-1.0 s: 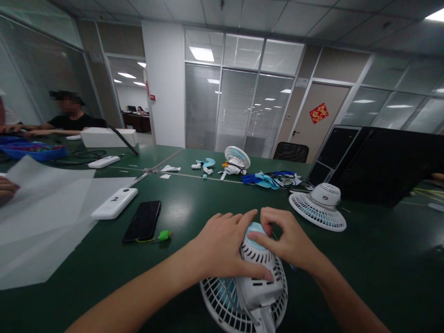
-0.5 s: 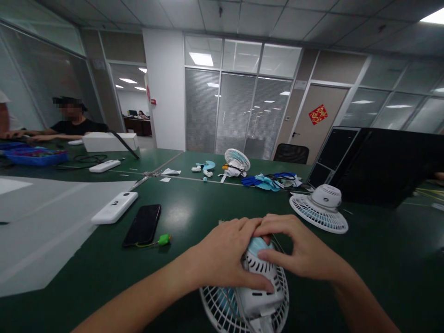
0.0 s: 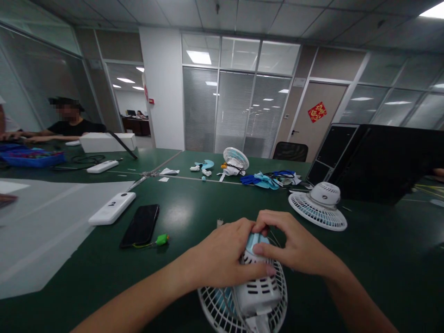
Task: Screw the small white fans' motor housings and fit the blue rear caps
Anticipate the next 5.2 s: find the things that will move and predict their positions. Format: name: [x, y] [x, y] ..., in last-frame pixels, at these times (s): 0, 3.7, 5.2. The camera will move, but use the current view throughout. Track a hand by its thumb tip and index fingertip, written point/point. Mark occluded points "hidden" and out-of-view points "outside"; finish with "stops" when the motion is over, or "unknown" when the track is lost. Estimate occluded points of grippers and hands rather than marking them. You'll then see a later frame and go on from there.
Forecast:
small white fan: [246, 289] [425, 270] [239, 261]
round light blue cap: [257, 244] [336, 251] [332, 255]
left hand: [275, 275]/[263, 241] [346, 282]/[352, 257] [215, 225]/[222, 223]
right hand: [248, 247]/[256, 239] [424, 301]/[406, 284] unknown

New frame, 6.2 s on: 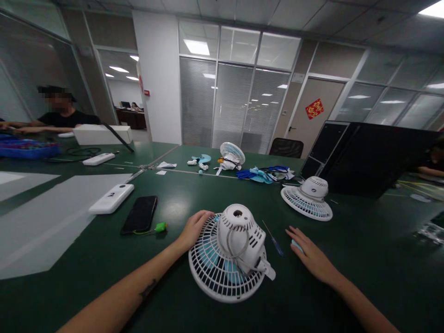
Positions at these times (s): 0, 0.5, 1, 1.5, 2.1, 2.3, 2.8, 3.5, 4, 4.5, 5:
small white fan: [230, 253] [231, 253] [236, 265] [236, 268] [236, 269] [236, 269] [236, 269] [242, 268] [241, 264] stops
round light blue cap: [297, 246] [296, 273] stops
purple-handled screwdriver: [275, 241] [275, 241] [291, 235] [307, 229] [295, 240] [293, 237] [294, 212] [265, 206] [265, 223] [268, 224] [263, 211]
left hand: [210, 212]/[216, 217] [213, 223]/[220, 217] [216, 230]/[225, 225] [218, 232]/[226, 226] [218, 232]/[226, 226] [218, 232]/[226, 226] [219, 231]/[226, 226] [228, 217]/[234, 209] [257, 258]/[253, 222] stops
right hand: [291, 244]/[285, 232] [284, 278]/[278, 254] [272, 242]/[265, 238] [294, 231]/[297, 231] [288, 250]/[287, 249] [285, 243]/[287, 246] [285, 213]/[283, 210] [256, 219]/[252, 219] [249, 238]/[253, 242] [254, 241]/[262, 243] [255, 226]/[251, 223]

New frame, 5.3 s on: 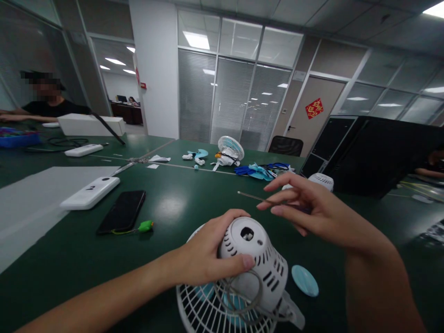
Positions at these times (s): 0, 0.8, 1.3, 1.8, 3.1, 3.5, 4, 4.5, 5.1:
purple-handled screwdriver: [279, 203] [296, 190] [286, 197] [282, 198] [279, 196] [281, 199] [287, 201] [303, 210] [293, 204]
right hand: [271, 208]/[261, 197] [297, 174]/[296, 153] [281, 187]/[279, 160] [278, 186]/[275, 163] [270, 188]/[268, 161] [266, 199]/[271, 165] [281, 195]/[280, 172] [284, 207]/[312, 193] [281, 197]/[296, 172]

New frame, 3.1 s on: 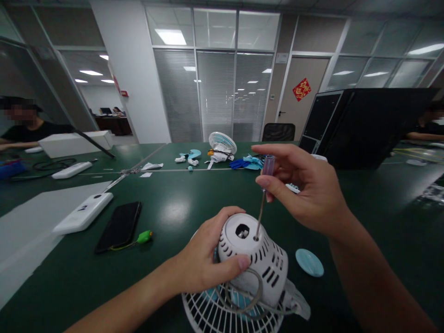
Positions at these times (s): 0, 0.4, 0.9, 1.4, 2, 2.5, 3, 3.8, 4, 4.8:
purple-handled screwdriver: [265, 187] [266, 190] [271, 192] [284, 199] [275, 194] [268, 194] [263, 192] [262, 193] [268, 191] [276, 196]
left hand: [252, 260]/[249, 218] [253, 260]/[249, 219] [252, 261]/[250, 219] [252, 261]/[249, 218] [252, 262]/[250, 219] [253, 261]/[250, 218] [253, 259]/[249, 217] [253, 262]/[249, 219] [253, 261]/[249, 219] [247, 260]/[260, 237]
right hand: [254, 179]/[249, 152] [251, 192]/[250, 155] [264, 186]/[258, 162] [265, 199]/[291, 179] [264, 188]/[273, 159] [265, 188]/[261, 163] [258, 189]/[265, 153] [266, 181]/[255, 154] [262, 185]/[256, 157] [260, 188]/[267, 169]

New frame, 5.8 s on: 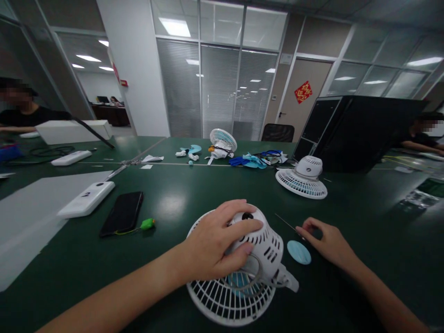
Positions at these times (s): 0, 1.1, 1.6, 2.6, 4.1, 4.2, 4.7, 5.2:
round light blue cap: [299, 253] [312, 271] [253, 218] [248, 220] stops
purple-handled screwdriver: [298, 230] [305, 241] stops
left hand: [250, 246]/[263, 228] [255, 254]/[255, 203] [257, 256]/[238, 184] [255, 258]/[241, 189] [258, 257]/[246, 191] [258, 257]/[251, 198] [249, 225]/[253, 206] [249, 226]/[251, 205]
right hand: [297, 229]/[301, 234] [313, 282]/[302, 259] [257, 235]/[247, 205] [244, 231]/[252, 213] [237, 224]/[253, 216] [246, 223]/[250, 218] [248, 219]/[250, 214] [248, 238]/[248, 214]

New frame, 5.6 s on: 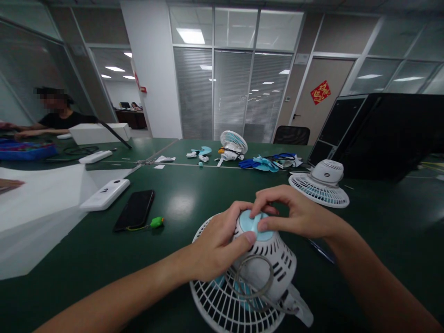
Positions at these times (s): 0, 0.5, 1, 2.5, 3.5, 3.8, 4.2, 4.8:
left hand: [258, 233]/[262, 215] [262, 237]/[265, 217] [256, 227]/[264, 212] [250, 221]/[268, 213] [251, 219]/[268, 214] [248, 215]/[267, 215] [246, 215]/[260, 206] [260, 247]/[262, 203]
right hand: [253, 226]/[252, 221] [251, 228]/[271, 227] [254, 222]/[279, 230] [252, 226]/[279, 228] [233, 249]/[269, 223] [230, 232]/[267, 225] [311, 194]/[304, 190] [314, 251]/[312, 251]

